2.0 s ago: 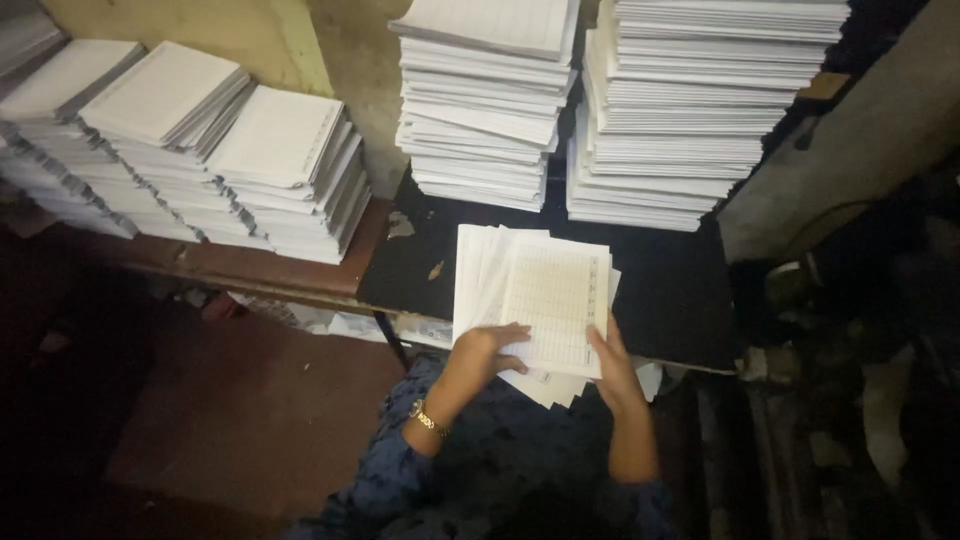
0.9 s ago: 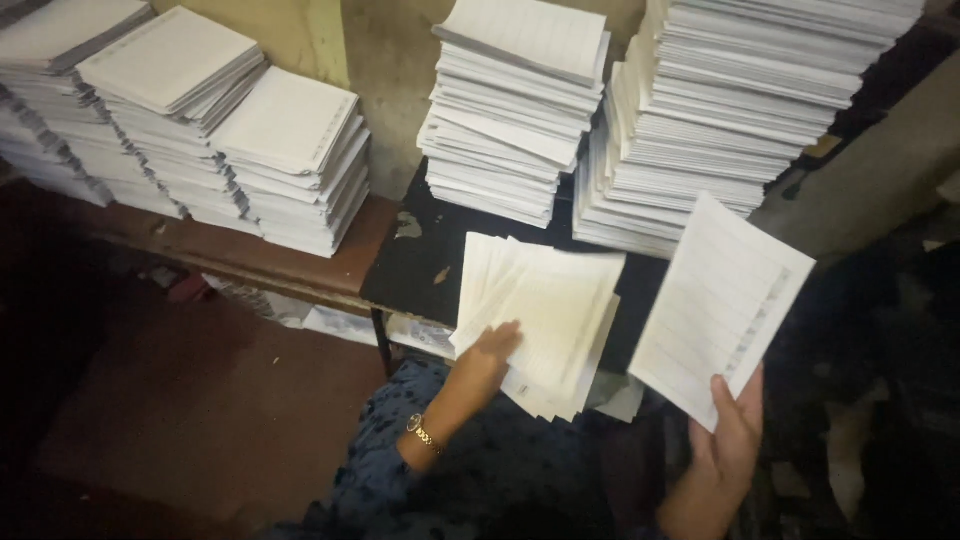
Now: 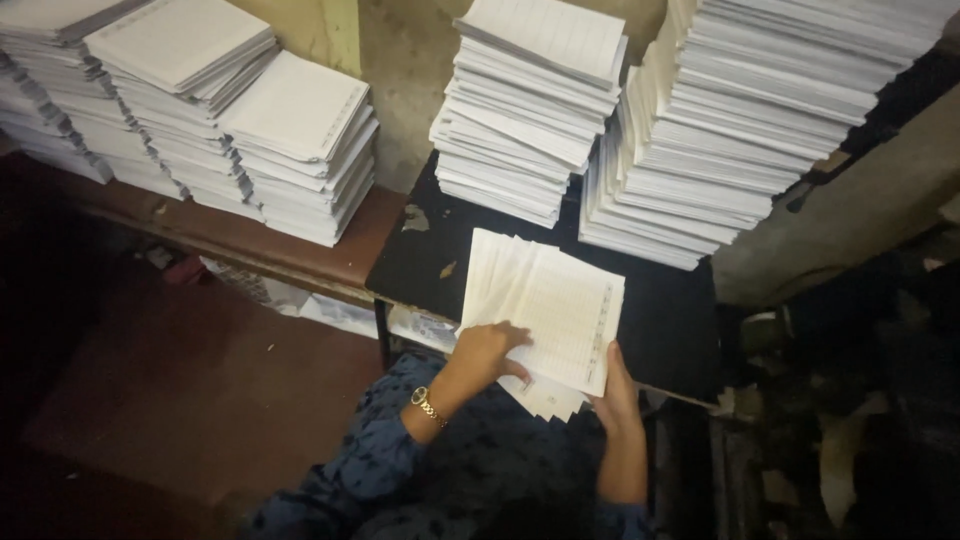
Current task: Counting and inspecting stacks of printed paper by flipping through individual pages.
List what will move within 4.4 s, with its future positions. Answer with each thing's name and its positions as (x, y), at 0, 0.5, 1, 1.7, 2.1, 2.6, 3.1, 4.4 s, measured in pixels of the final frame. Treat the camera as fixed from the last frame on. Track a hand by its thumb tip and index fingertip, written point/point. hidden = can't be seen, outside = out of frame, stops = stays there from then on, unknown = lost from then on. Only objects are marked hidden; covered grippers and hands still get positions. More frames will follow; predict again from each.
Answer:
left hand: (529, 378)/(531, 342) (519, 351)/(528, 331) (499, 319)/(493, 329) (546, 382)/(514, 300) (518, 371)/(527, 348) (517, 352)/(519, 334) (486, 322)/(492, 338) (517, 370)/(522, 350)
right hand: (613, 341)/(602, 330) (620, 338)/(602, 325) (594, 356)/(617, 330) (590, 346)/(620, 323) (591, 340)/(599, 326) (621, 335)/(595, 326) (640, 367)/(665, 340) (605, 345)/(599, 330)

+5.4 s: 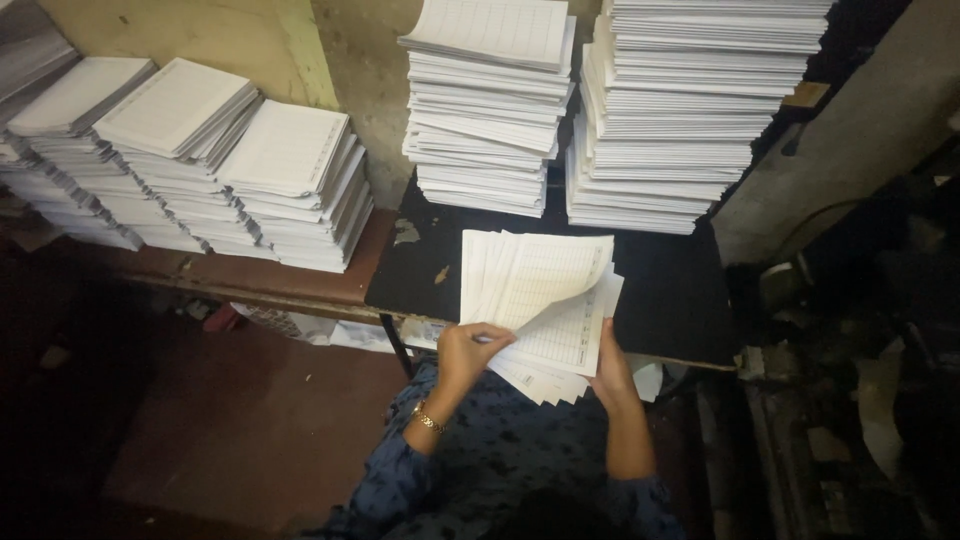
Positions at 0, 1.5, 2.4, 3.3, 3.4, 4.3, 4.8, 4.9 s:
left hand: (517, 339)/(511, 333) (539, 379)/(504, 306) (506, 355)/(517, 322) (524, 367)/(520, 336) (526, 377)/(521, 341) (484, 325)/(487, 335) (512, 346)/(511, 342) (515, 346)/(511, 345)
right hand: (613, 317)/(590, 313) (583, 337)/(610, 310) (572, 346)/(601, 311) (569, 341)/(596, 307) (569, 339)/(594, 307) (599, 340)/(621, 309) (652, 338)/(678, 288) (655, 338)/(678, 288)

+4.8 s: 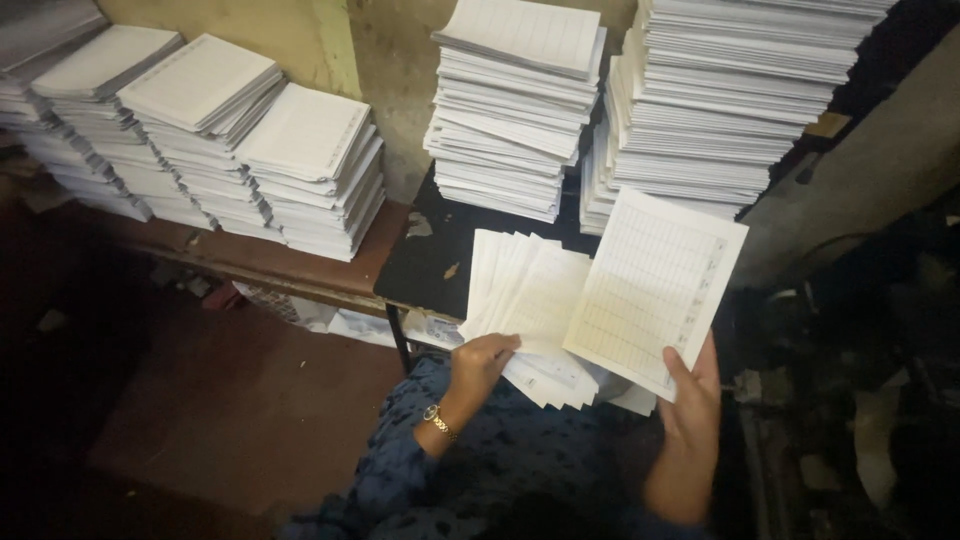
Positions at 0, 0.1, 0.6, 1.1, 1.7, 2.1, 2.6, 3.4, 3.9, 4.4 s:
fanned bundle of printed sheets: (546, 315) (545, 315) (552, 313) (548, 315) (549, 316) (559, 313) (564, 309) (552, 313) (550, 313) (568, 312)
left hand: (518, 348)/(518, 343) (521, 347)/(518, 346) (537, 387)/(516, 355) (528, 381)/(534, 348) (525, 361)/(533, 347) (495, 335)/(505, 326) (549, 390)/(519, 305) (528, 359)/(526, 345) (527, 341)/(524, 327) (496, 338)/(502, 313)
right hand: (663, 350)/(690, 303) (665, 350)/(691, 304) (595, 344)/(619, 316) (579, 349)/(602, 320) (623, 331)/(601, 320) (614, 350)/(638, 324) (612, 341)/(641, 317) (632, 326)/(602, 312) (629, 332)/(611, 318) (624, 350)/(659, 322)

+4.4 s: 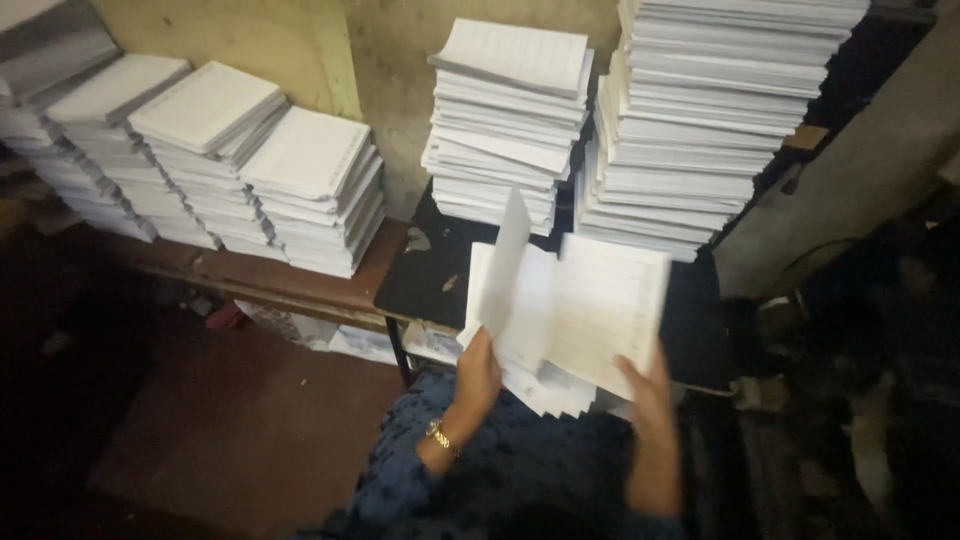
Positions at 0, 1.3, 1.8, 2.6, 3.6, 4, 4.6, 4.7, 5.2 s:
fanned bundle of printed sheets: (561, 320) (545, 322) stops
left hand: (492, 346)/(497, 322) (536, 373)/(535, 350) (528, 365)/(527, 361) (522, 350)/(512, 331) (527, 383)/(525, 342) (530, 361)/(525, 350) (529, 357)/(520, 350) (528, 355)/(514, 347) (532, 361)/(506, 343)
right hand: (616, 355)/(650, 327) (634, 332)/(596, 318) (628, 335)/(600, 325) (599, 341)/(600, 330) (574, 354)/(598, 326) (618, 333)/(594, 329) (620, 335)/(594, 331) (620, 334)/(595, 332) (633, 333)/(595, 326)

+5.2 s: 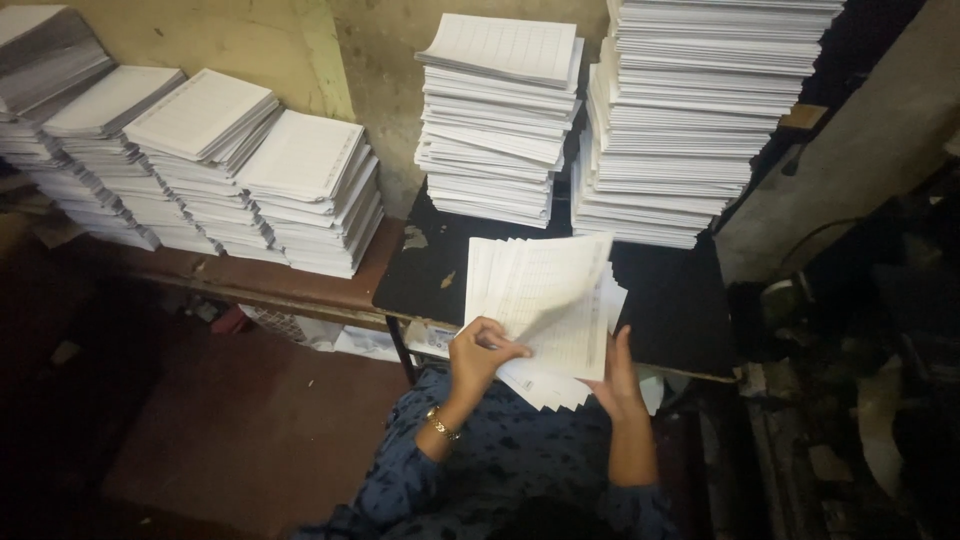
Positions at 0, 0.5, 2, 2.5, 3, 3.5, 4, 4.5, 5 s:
left hand: (531, 355)/(505, 337) (491, 335)/(495, 327) (530, 347)/(522, 340) (530, 370)/(530, 353) (529, 373)/(529, 350) (530, 358)/(529, 347) (530, 349)/(533, 337) (497, 326)/(509, 301) (532, 360)/(525, 312)
right hand: (632, 323)/(595, 317) (647, 349)/(668, 322) (607, 326)/(588, 328) (602, 328)/(586, 321) (602, 329)/(588, 318) (606, 329)/(587, 318) (606, 326)/(588, 321) (674, 350)/(697, 324) (577, 345)/(597, 326)

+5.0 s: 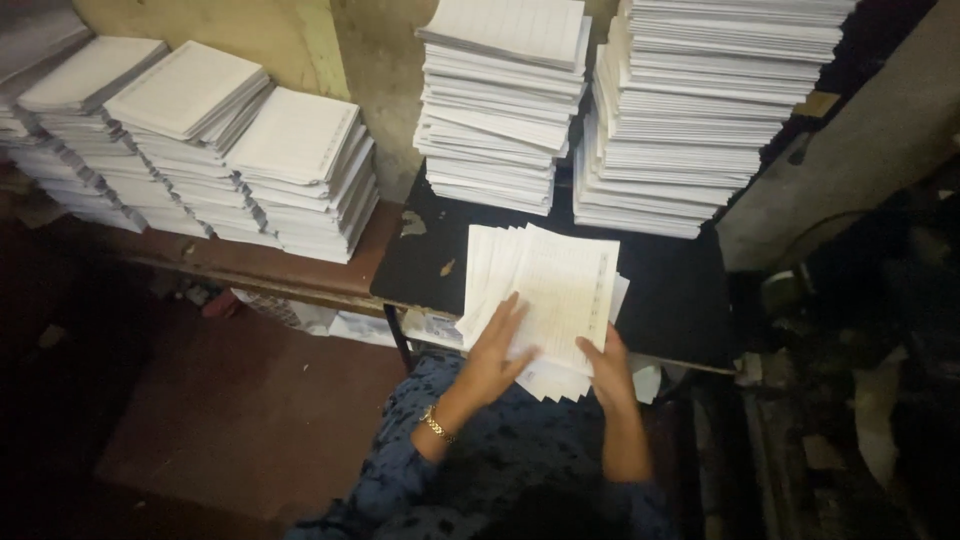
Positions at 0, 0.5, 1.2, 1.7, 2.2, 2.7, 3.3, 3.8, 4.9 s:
fanned bundle of printed sheets: (546, 306) (544, 308) (563, 311) (563, 305) (544, 305) (549, 307) (550, 305) (554, 309) (578, 298)
left hand: (534, 354)/(528, 304) (533, 353)/(533, 344) (513, 338)/(529, 319) (529, 366)/(523, 330) (497, 318)/(493, 298) (511, 325)/(492, 344) (504, 298)/(465, 266) (516, 276)/(465, 259) (539, 300)/(503, 255)
right hand: (578, 336)/(597, 317) (597, 335)/(591, 322) (675, 333)/(697, 314) (634, 325)/(680, 297) (572, 334)/(624, 294) (583, 347)/(590, 328) (573, 349)/(606, 323) (628, 355)/(619, 360) (601, 349)/(611, 333)

